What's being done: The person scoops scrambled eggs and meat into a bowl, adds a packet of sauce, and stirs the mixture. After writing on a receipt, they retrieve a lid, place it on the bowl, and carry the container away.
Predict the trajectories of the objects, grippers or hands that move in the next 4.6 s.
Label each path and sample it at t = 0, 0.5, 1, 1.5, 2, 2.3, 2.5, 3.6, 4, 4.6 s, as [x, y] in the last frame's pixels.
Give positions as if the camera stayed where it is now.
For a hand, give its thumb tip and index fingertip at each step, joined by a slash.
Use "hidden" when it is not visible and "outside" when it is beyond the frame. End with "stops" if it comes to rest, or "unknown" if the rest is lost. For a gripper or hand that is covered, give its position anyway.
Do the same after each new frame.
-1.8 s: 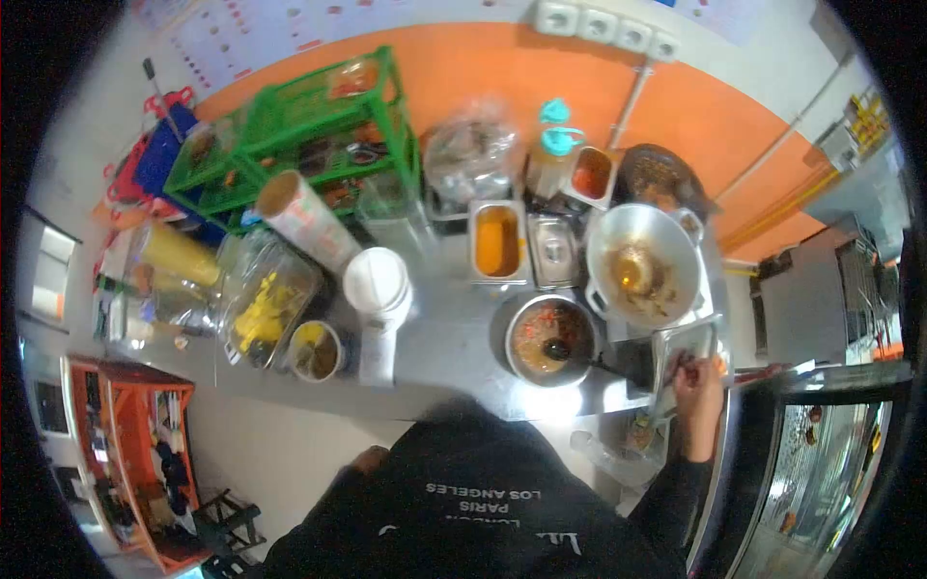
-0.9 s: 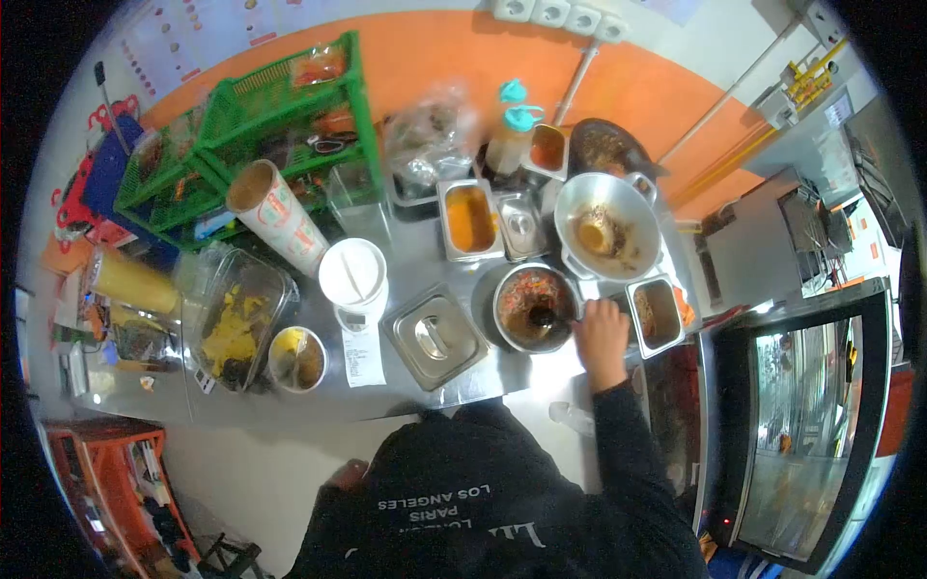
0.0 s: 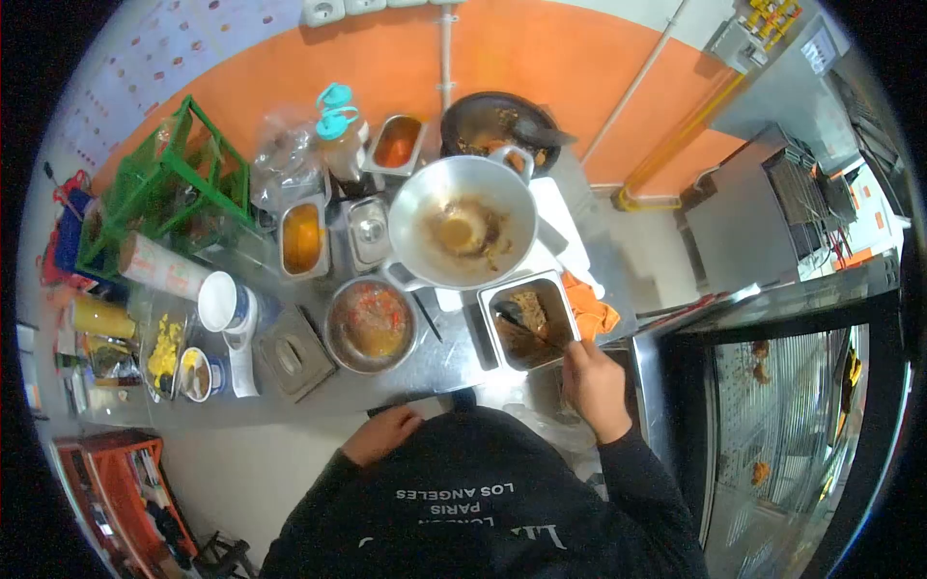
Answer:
long black serving spoon: [511, 313] [534, 314] [523, 335] [503, 378] [332, 411] [243, 396] [222, 373] [204, 292] [204, 298] [208, 287]
steel pan of meat: [530, 321] [529, 323] [529, 328] [506, 361] [282, 448] [216, 442] [205, 427] [198, 426] [191, 455] [193, 462]
left hand: [419, 419]/[418, 415] [504, 363]/[501, 364] [506, 364]/[504, 361] [476, 399]/[476, 391] [286, 482]/[296, 470] [229, 476]/[234, 465] [214, 460]/[221, 451] [206, 464]/[214, 456] [207, 491]/[212, 485] [208, 494]/[213, 489]
right hand: [573, 364]/[571, 352] [575, 353]/[572, 344] [574, 369]/[569, 360] [559, 388]/[557, 387] [374, 419]/[374, 418] [270, 412]/[272, 411] [247, 392]/[249, 393] [217, 328]/[207, 319] [220, 334]/[213, 327] [224, 326]/[219, 316]

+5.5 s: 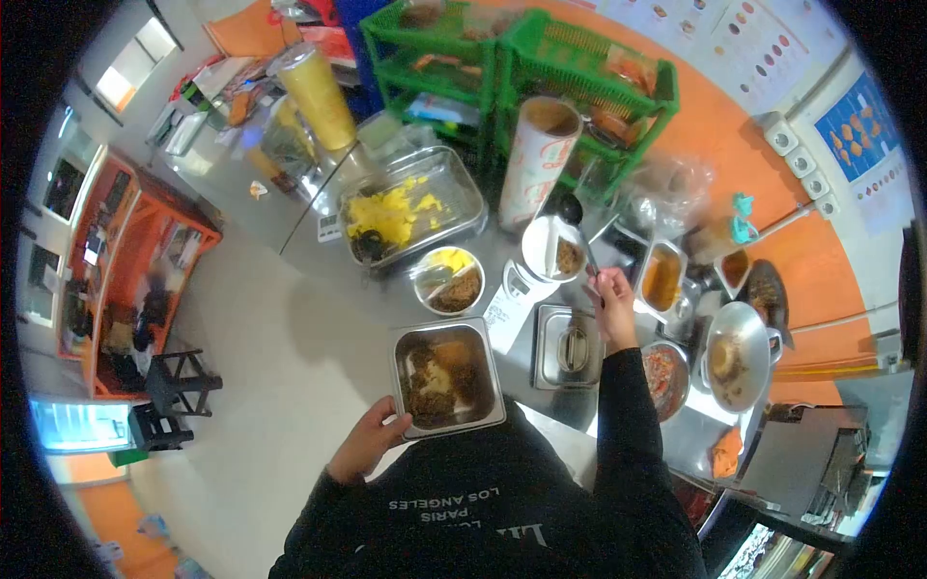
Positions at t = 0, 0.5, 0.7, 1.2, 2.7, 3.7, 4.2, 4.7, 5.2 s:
long black serving spoon: [571, 210] [586, 222] [567, 263] [430, 376] [571, 267] [597, 244] [555, 295] [580, 277] [563, 302]
steel pan of meat: [448, 378] [450, 373] [457, 375] [457, 371] [508, 336] [492, 340] [486, 354] stops
left hand: [408, 415]/[414, 412] [410, 412]/[416, 399] [416, 410]/[422, 401] [418, 412]/[422, 404] [463, 366]/[472, 362] [447, 373]/[453, 367] [441, 387]/[447, 383] [440, 391]/[447, 389] [440, 393]/[443, 391]
right hand: [601, 276]/[599, 276] [612, 294]/[610, 291] [611, 331]/[610, 327] [503, 424]/[490, 407] [636, 327]/[627, 325] [630, 314]/[629, 308] [598, 340]/[595, 340] [626, 333]/[622, 333] [616, 340]/[612, 340]

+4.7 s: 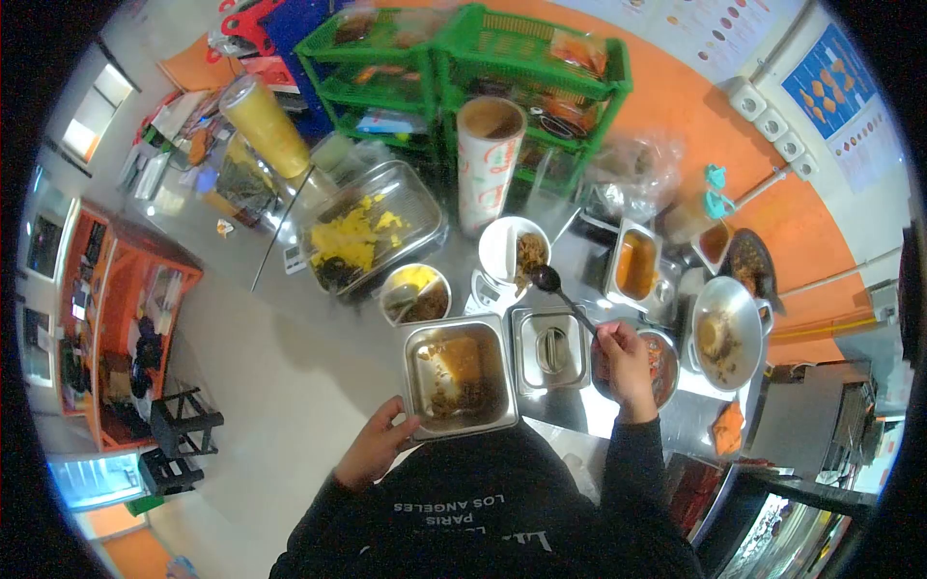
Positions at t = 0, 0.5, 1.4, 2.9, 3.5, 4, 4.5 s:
long black serving spoon: [546, 279] [533, 305] [549, 250] [410, 374] [454, 335] [539, 249] [533, 238]
steel pan of meat: [459, 376] [458, 379] [383, 385] [397, 390] [428, 355] [393, 362] [343, 384]
left hand: [416, 415]/[423, 411] [416, 416]/[420, 413] [350, 433]/[356, 420] [370, 440]/[370, 417] [394, 402]/[397, 387] [354, 411]/[359, 403] [319, 435]/[324, 417]
right hand: [601, 331]/[597, 332] [593, 338]/[589, 339] [593, 308]/[593, 301] [475, 427]/[462, 417] [548, 369]/[539, 365] [589, 298]/[590, 291] [581, 294]/[580, 287]

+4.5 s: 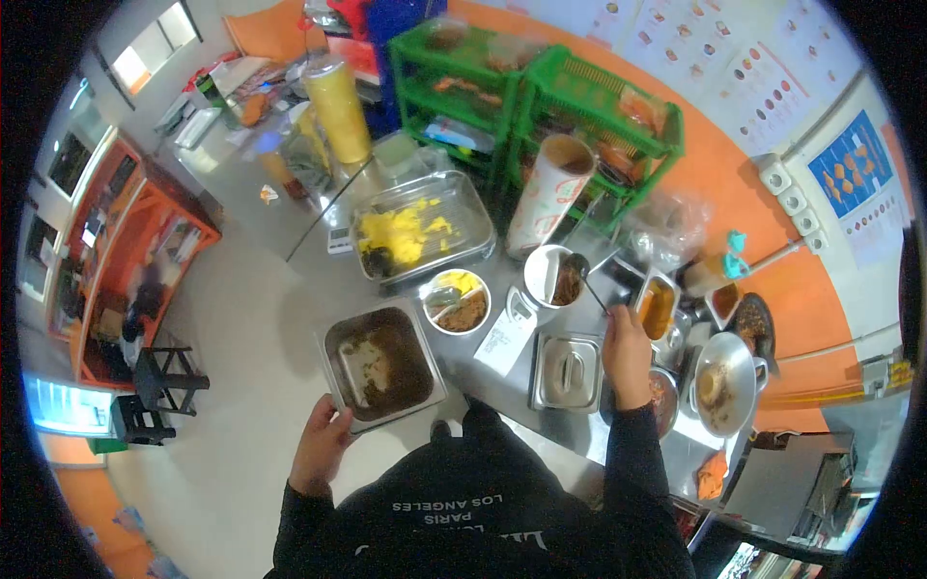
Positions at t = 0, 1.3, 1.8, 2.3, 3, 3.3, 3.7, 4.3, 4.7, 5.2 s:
long black serving spoon: [578, 266] [695, 483] [702, 475] hidden hidden hidden hidden hidden hidden hidden
steel pan of meat: [382, 365] [688, 492] [707, 470] stops
black egg scoop: [378, 262] [378, 262] [378, 262] [378, 262] [379, 260] [381, 261] [388, 262] [391, 255] stops
left hand: [346, 411]/[351, 395] [672, 494]/[671, 491] [660, 492]/[663, 479] [446, 501]/[434, 500] [334, 260]/[332, 252] [354, 236]/[357, 219] [366, 225]/[376, 210] [359, 197]/[361, 195] [353, 214]/[351, 200] [363, 239]/[360, 222]
right hand: [614, 320]/[614, 314] [712, 515]/[703, 516] [736, 489]/[740, 485] [638, 438]/[665, 414] [378, 284]/[384, 272] [383, 271]/[390, 259] [384, 280]/[393, 268] [385, 273]/[391, 267] stops

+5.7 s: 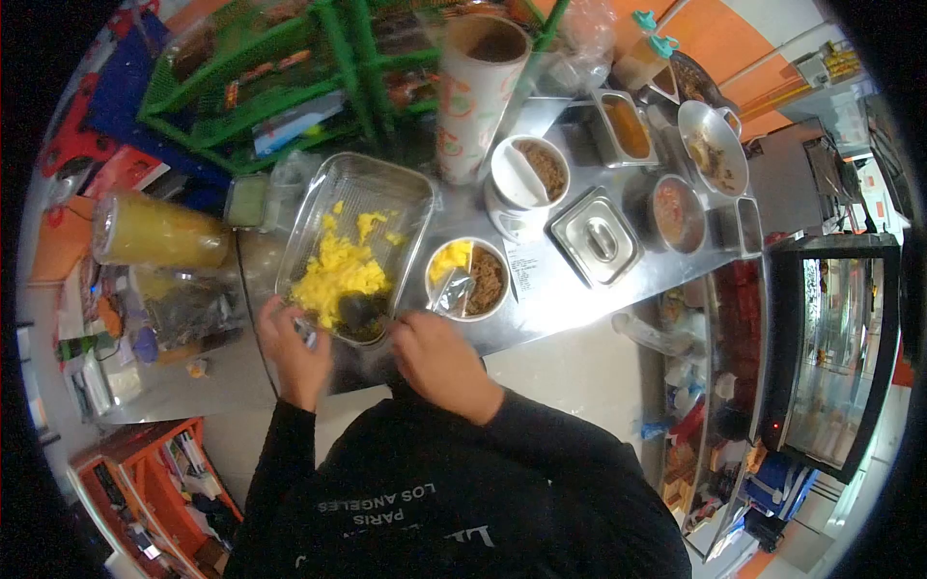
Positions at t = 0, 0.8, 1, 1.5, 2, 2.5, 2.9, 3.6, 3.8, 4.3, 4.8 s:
left hand: [318, 328]/[298, 315] [286, 343]/[269, 331] [282, 346]/[267, 335] [287, 345]/[271, 335] [299, 336]/[267, 318] [294, 414]/[262, 410] [359, 458]/[347, 446] [407, 417]/[406, 411] [490, 359]/[490, 343] [475, 395]/[466, 381] [483, 396]/[475, 383]
right hand: [403, 354]/[393, 329] [536, 301]/[542, 273] [534, 300]/[539, 271] [536, 292]/[536, 265] [651, 219]/[654, 236] [548, 375]/[545, 383] [594, 322]/[577, 348] [648, 152]/[642, 162] [636, 101]/[635, 85] [567, 46]/[562, 43] [538, 43]/[540, 36]

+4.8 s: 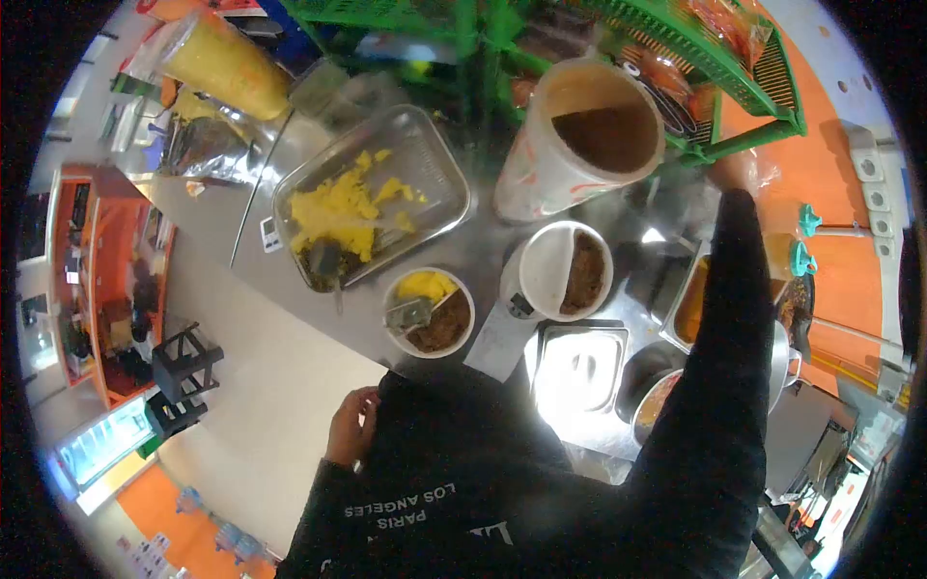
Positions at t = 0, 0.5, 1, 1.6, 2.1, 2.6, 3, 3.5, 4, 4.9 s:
small shiny packet: hidden [751, 324] [410, 434] [400, 431] [395, 433] [569, 287] [546, 270] stops
clear packets of brown sauce: hidden hidden hidden hidden hidden hidden [568, 36] [568, 36] [585, 49] hidden
left hand: [370, 406]/[373, 390] [366, 395]/[370, 380] [413, 451]/[426, 433] [389, 445]/[394, 429] [386, 442]/[385, 433] [323, 396]/[328, 383] [286, 397]/[286, 385] [290, 402]/[284, 387] [283, 410]/[286, 388] [297, 357]/[286, 336]
right hand: [700, 150]/[707, 145] [751, 339]/[759, 313] [431, 463]/[426, 455] [404, 452]/[406, 430] [398, 457]/[399, 437] [570, 304]/[583, 300] [626, 260]/[626, 258] outside [611, 32]/[607, 21] unknown

